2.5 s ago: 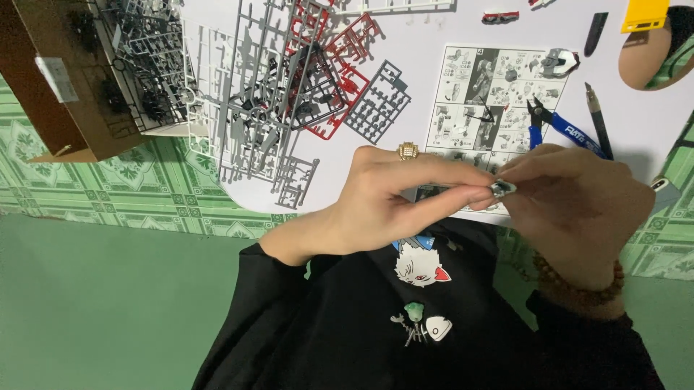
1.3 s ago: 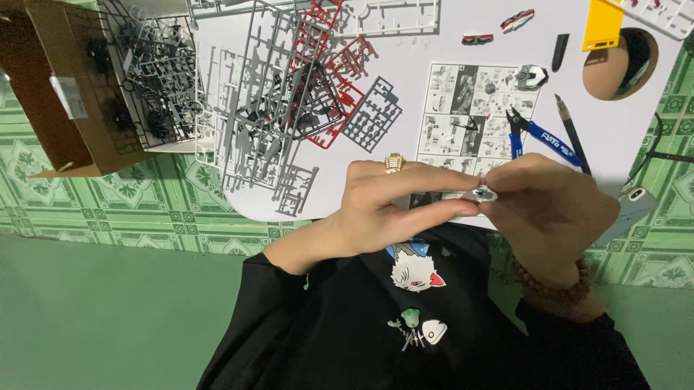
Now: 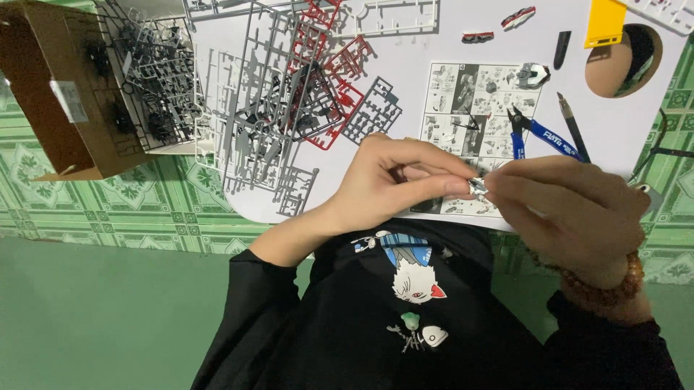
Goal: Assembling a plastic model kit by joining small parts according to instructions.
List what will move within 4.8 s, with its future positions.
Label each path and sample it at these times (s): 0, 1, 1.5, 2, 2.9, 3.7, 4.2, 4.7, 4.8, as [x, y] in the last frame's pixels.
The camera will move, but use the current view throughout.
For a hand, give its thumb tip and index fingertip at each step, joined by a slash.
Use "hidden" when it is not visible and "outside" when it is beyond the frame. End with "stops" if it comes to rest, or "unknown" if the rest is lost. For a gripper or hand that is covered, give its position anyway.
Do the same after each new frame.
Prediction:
small grey and white model assembly: [478, 187] [480, 178] [483, 181] [490, 180] [490, 176] [488, 196] [489, 200] [474, 158] [467, 145]
left hand: [459, 189]/[474, 172] [460, 181]/[471, 167] [472, 191]/[479, 171] [469, 192]/[481, 176] [468, 191]/[480, 174] [467, 206]/[478, 192] [459, 209]/[476, 203] [449, 164]/[460, 165] [448, 150]/[455, 148]
right hand: [488, 191]/[496, 180] [493, 178]/[494, 177] [490, 189]/[494, 178] [500, 190]/[506, 173] [497, 191]/[501, 168] [493, 204]/[507, 193] [499, 212]/[500, 207] [493, 150]/[491, 156] [472, 144]/[485, 143]

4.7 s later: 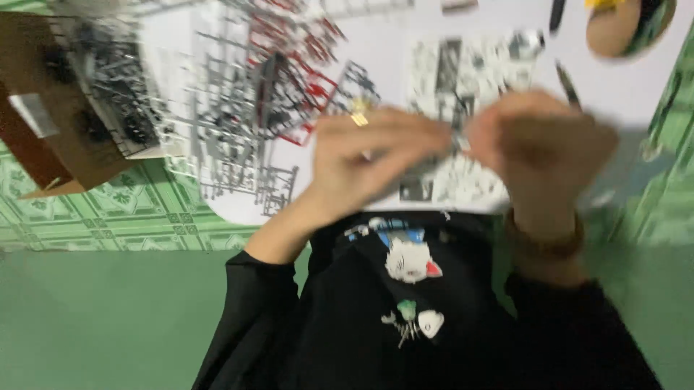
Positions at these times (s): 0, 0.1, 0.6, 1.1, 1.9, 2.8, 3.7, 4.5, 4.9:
small grey and white model assembly: [459, 139] [451, 124] [451, 120] [457, 118] [464, 151] [457, 127] [456, 127] [453, 127] [406, 115]
left hand: [429, 150]/[442, 151] [428, 133]/[435, 130] [437, 125]/[442, 114] [439, 131]/[446, 109] [439, 159]/[450, 148] [449, 148]/[447, 118] [440, 138]/[450, 117] [440, 140]/[446, 126] [394, 127]/[397, 114]
right hand: [483, 127]/[480, 134] [459, 121]/[471, 121] [457, 105]/[465, 107] [463, 115]/[473, 111] [470, 146]/[480, 152] [473, 119]/[475, 116] [468, 132]/[472, 118] [460, 121]/[468, 116] [453, 136]/[451, 128]

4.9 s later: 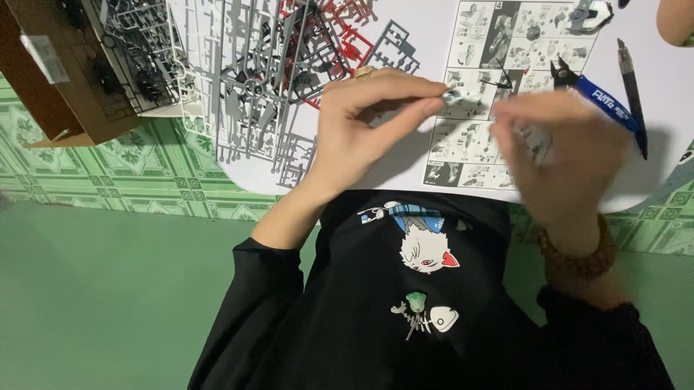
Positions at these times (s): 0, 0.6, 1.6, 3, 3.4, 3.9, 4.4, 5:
small grey and white model assembly: [451, 94] [439, 120] [507, 96] [491, 59] [488, 51] [496, 49] stops
tiny white plastic part: hidden hidden [550, 85] [553, 39] [544, 47] [540, 56] [532, 63] [508, 65]
left hand: [435, 108]/[441, 93] [423, 128]/[430, 113] [481, 95]/[506, 70] [469, 64]/[484, 49] [465, 55]/[481, 36] [471, 61]/[480, 44] stops
right hand: [497, 123]/[495, 114] [432, 174]/[433, 176] [532, 84]/[548, 71] [553, 37]/[553, 25] [544, 41]/[540, 34] [530, 71]/[549, 42] [532, 66]/[540, 41] [518, 67]/[511, 59]

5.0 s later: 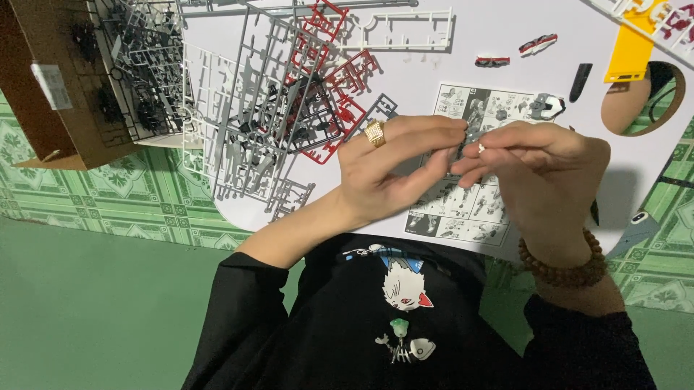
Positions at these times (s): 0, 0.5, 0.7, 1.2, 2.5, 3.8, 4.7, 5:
left hand: [450, 147]/[457, 138] [454, 147]/[457, 138] [457, 151]/[460, 139] [459, 151]/[463, 139] [460, 146]/[467, 133] [467, 159]/[479, 143] [459, 157]/[472, 146] [464, 164]/[472, 143]
right hand: [488, 151]/[483, 142] [483, 145]/[481, 139] [485, 145]/[482, 140] [488, 146]/[491, 137] [478, 148]/[494, 134] stops

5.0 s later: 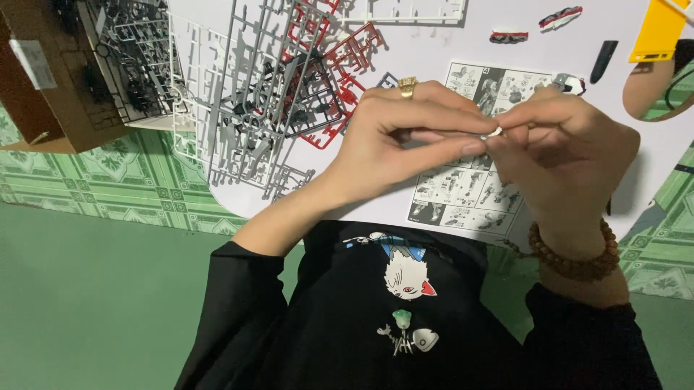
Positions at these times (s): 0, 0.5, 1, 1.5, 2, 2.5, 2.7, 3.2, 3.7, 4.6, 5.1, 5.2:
small grey and white model assembly: [490, 133] [488, 142] [487, 132] [491, 132] [490, 134] [486, 135] [486, 132] [488, 140] [490, 141] [487, 134] [478, 116] [478, 115]
left hand: [478, 153]/[488, 130] [471, 151]/[486, 132] [468, 139]/[490, 115] [471, 138]/[489, 117] [471, 139]/[485, 116] [469, 144]/[480, 120] [467, 143]/[480, 117] [473, 149]/[483, 120] [474, 152]/[486, 126] [471, 148]/[479, 116] [457, 129]/[476, 104] [455, 129]/[474, 102]
right hand: [489, 135]/[504, 119] [501, 132]/[506, 131] [506, 134]/[505, 123] [494, 133]/[511, 129] [501, 130]/[509, 133] [495, 145]/[500, 144] [494, 142]/[500, 143] [497, 146]/[507, 141] [500, 143]/[506, 137] [492, 145]/[494, 140] [496, 148]/[491, 134] [490, 149]/[485, 134]

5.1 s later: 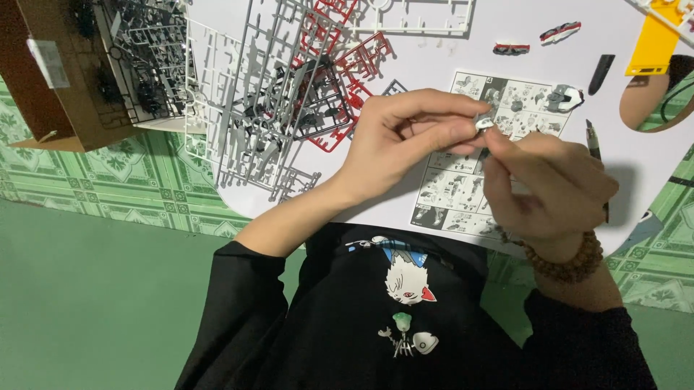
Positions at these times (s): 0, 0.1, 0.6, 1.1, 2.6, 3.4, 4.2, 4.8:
small grey and white model assembly: [484, 121] [484, 120] [487, 126] [494, 140] [491, 129] [485, 121] [448, 95] [436, 100]
left hand: [464, 133]/[482, 109] [462, 133]/[481, 107] [469, 137]/[490, 112] [475, 147]/[483, 130] [471, 140]/[486, 115] [467, 137]/[483, 110] [437, 103]/[453, 78] [430, 103]/[440, 80]
right hand: [499, 152]/[496, 139] [494, 154]/[490, 139] [518, 141]/[514, 132] [501, 145]/[513, 135] [505, 137]/[510, 136] [496, 136]/[497, 131] [390, 277]/[390, 272] [376, 230]/[374, 223]

